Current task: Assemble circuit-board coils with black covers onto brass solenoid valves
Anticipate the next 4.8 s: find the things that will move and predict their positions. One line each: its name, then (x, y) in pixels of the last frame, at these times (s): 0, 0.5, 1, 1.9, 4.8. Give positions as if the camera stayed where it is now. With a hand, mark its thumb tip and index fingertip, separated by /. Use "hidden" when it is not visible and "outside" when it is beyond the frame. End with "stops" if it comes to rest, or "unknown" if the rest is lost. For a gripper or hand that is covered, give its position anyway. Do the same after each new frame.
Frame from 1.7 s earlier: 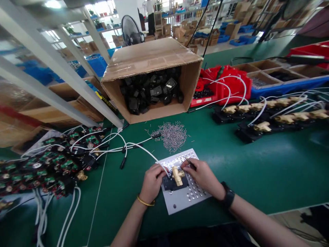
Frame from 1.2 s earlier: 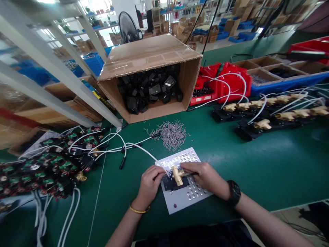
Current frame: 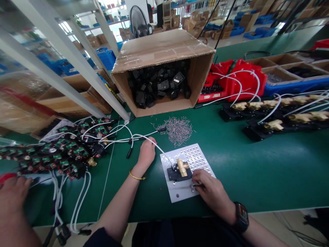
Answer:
black actuator with brass valve and white cable: (179, 172) (180, 171) (180, 172) (178, 173) (262, 126)
left hand: (155, 145)/(156, 146) (168, 189)/(170, 190) (171, 186)/(175, 186) (145, 144)/(155, 146) (137, 183)/(118, 169)
right hand: (199, 183)/(193, 183) (186, 178)/(181, 161) (184, 180)/(182, 164) (188, 183)/(182, 163) unknown

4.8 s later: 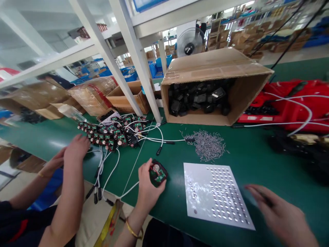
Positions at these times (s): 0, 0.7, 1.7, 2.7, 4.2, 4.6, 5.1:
black actuator with brass valve and white cable: (158, 174) (177, 183) (189, 177) (195, 174) (194, 172) (194, 172) (192, 168)
thin black pick tool: hidden (204, 189) (243, 190) (226, 177) (224, 175) (224, 173) hidden
left hand: (161, 178)/(149, 159) (181, 190)/(174, 174) (192, 183)/(190, 166) (199, 186)/(192, 167) (198, 183)/(189, 162) (196, 182)/(193, 171) (194, 176)/(189, 163)

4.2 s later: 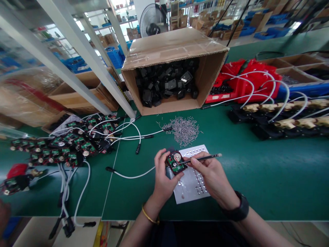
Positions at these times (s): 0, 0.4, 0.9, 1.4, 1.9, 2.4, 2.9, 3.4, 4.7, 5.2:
black actuator with brass valve and white cable: (176, 163) (176, 163) (174, 160) (175, 160) (175, 159) (191, 172) (192, 172) (192, 171) (178, 159) (185, 158)
black plastic cover: hidden hidden (143, 94) (215, 124) (253, 152) (210, 173) (209, 172) (198, 174) (178, 166) (188, 163)
left hand: (181, 172)/(170, 154) (179, 171)/(174, 163) (177, 166)/(170, 154) unknown
right hand: (192, 159)/(193, 159) (192, 161)/(192, 160) (147, 108)/(148, 94) (208, 128)/(214, 116) (246, 160)/(247, 149) (208, 163)/(197, 159) (210, 163)/(196, 158) (199, 170)/(191, 157) (194, 165)/(182, 161) unknown

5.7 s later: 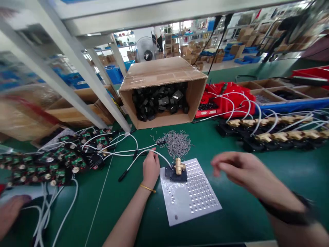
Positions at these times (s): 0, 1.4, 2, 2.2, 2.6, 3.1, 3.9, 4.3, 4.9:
thin black pick tool: hidden (193, 161) (191, 169) (196, 168) (198, 137) (204, 151) (201, 193) (198, 188) (196, 192)
left hand: (156, 155)/(157, 149) (167, 165)/(170, 165) (166, 166)/(172, 168) (167, 169)/(173, 168) (162, 170)/(172, 171) (167, 169)/(176, 170) (156, 163)/(158, 165) (168, 186)/(170, 187) (171, 181)/(170, 186)
right hand: (213, 162)/(211, 161) (187, 165)/(185, 166) (190, 170)/(182, 168) (191, 172)/(185, 169) (196, 139)/(193, 137) (196, 153)/(194, 154) (195, 190)/(192, 190) (193, 185)/(190, 185) (195, 189)/(187, 183)

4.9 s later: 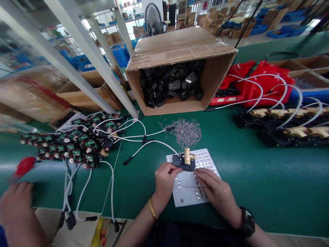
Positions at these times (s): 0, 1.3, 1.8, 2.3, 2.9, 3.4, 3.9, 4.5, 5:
black actuator with brass valve and white cable: (184, 161) (272, 143) (262, 134) stops
black actuator with brass valve and white cable: (91, 159) (91, 159) (111, 166) (134, 174) (144, 170) (171, 167) (170, 169) (178, 165) (178, 164)
black plastic cover: (184, 165) (266, 147) (263, 143) (260, 139) stops
thin black pick tool: (205, 183) hidden hidden hidden (224, 178) (220, 174) (220, 173) (211, 165) (206, 164)
left hand: (179, 170)/(177, 174) (127, 172)/(116, 165) unknown
right hand: (203, 180)/(195, 174) (260, 155)/(276, 148) unknown

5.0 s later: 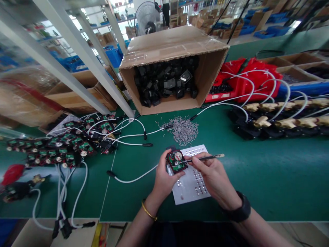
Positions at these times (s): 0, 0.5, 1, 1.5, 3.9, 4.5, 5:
black actuator with brass valve and white cable: (176, 161) (176, 160) (176, 161) (176, 160) (180, 163) (177, 153) hidden
thin black pick tool: (204, 158) (203, 158) (202, 157) (201, 156) (192, 161) (189, 153) hidden
left hand: (183, 173)/(170, 151) (183, 172)/(170, 150) (183, 172)/(170, 150) (183, 170)/(168, 148) (180, 173)/(174, 154) (177, 166)/(171, 149) unknown
right hand: (193, 158)/(194, 159) (192, 159)/(192, 159) (191, 158)/(190, 158) (190, 157)/(190, 157) (185, 172)/(178, 162) (186, 163)/(176, 152) (176, 90)/(179, 92)

